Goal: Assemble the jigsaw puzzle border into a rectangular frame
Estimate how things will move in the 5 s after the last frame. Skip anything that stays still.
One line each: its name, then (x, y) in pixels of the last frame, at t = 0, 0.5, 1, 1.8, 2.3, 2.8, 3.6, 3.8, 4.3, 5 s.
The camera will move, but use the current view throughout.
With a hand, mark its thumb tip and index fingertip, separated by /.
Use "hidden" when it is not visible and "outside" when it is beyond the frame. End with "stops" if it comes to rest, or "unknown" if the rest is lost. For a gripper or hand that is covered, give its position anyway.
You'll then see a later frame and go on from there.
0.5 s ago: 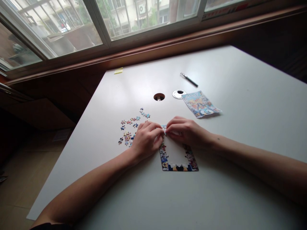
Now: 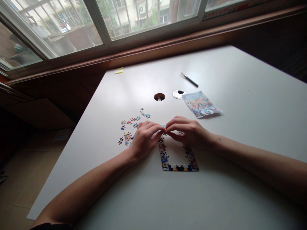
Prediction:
left hand: (162, 132)/(165, 131) (160, 134)/(165, 134) (160, 135)/(166, 134) (156, 134)/(164, 132) (157, 134)/(164, 132) (161, 136)/(167, 136) stops
right hand: (170, 134)/(167, 136) (169, 135)/(168, 136) (169, 135)/(166, 136) (169, 133)/(166, 131) (169, 131)/(169, 130) stops

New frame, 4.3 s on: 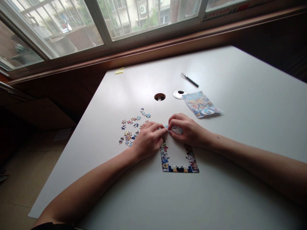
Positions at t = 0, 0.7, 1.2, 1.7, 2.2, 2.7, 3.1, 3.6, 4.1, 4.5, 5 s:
left hand: (160, 135)/(169, 132) (162, 135)/(169, 131) (165, 137)/(168, 132) (162, 135)/(167, 131) (161, 135)/(167, 134) (158, 135)/(166, 130) (161, 135)/(167, 134) (161, 134)/(167, 133) (152, 128)/(158, 125) (130, 130)/(128, 132) (139, 142)/(142, 141)
right hand: (170, 131)/(170, 131) (170, 131)/(169, 131) (170, 131)/(169, 131) (170, 131)/(170, 131) (170, 131)/(170, 131) (169, 131)/(171, 132) (170, 130)/(171, 132) (174, 122)/(169, 125) (176, 117)/(172, 120) stops

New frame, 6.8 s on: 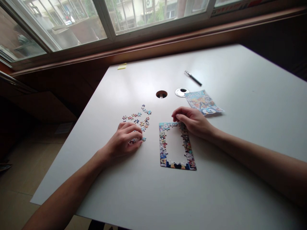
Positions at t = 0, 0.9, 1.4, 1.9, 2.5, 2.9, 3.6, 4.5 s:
left hand: (140, 140)/(141, 140) (140, 141)/(142, 142) (139, 141)/(141, 142) (140, 141)/(142, 141) (139, 135)/(142, 135) (138, 134)/(141, 135) (138, 134)/(140, 132) (135, 132)/(139, 132)

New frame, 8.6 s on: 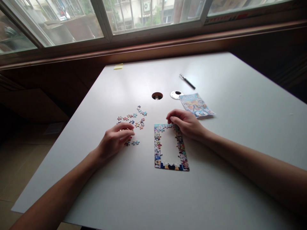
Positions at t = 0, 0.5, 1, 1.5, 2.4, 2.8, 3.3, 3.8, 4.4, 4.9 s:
left hand: (131, 135)/(135, 136) (132, 136)/(137, 137) (132, 133)/(137, 123) (134, 138)/(140, 127) (128, 129)/(133, 126) (128, 128)/(128, 125) (128, 129)/(131, 128) (131, 132)/(135, 132) (121, 125)/(125, 124) (122, 125)/(126, 124)

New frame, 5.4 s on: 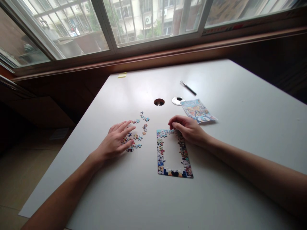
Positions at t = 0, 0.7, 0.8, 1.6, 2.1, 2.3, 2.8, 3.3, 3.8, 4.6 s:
sky blue jigsaw piece: (147, 119) (147, 119) (147, 119) (147, 119) (147, 119) (139, 121) (167, 125) (167, 127) (167, 128) (172, 136)
left hand: (132, 140)/(136, 128) (134, 137)/(139, 126) (134, 135)/(140, 125) (127, 130)/(131, 129) (142, 117)/(144, 118) (140, 119)/(140, 121) (167, 130)/(168, 123) (171, 132)/(169, 124) (168, 127)/(162, 127) (160, 131)/(164, 132)
right hand: (172, 123)/(169, 126) (173, 124)/(169, 126) (172, 124)/(169, 126) (177, 122)/(173, 122) (178, 122)/(173, 123) (177, 122)/(173, 123) (170, 128)/(168, 125) (168, 127)/(168, 125) (169, 129)/(170, 129) (174, 137)/(173, 138)

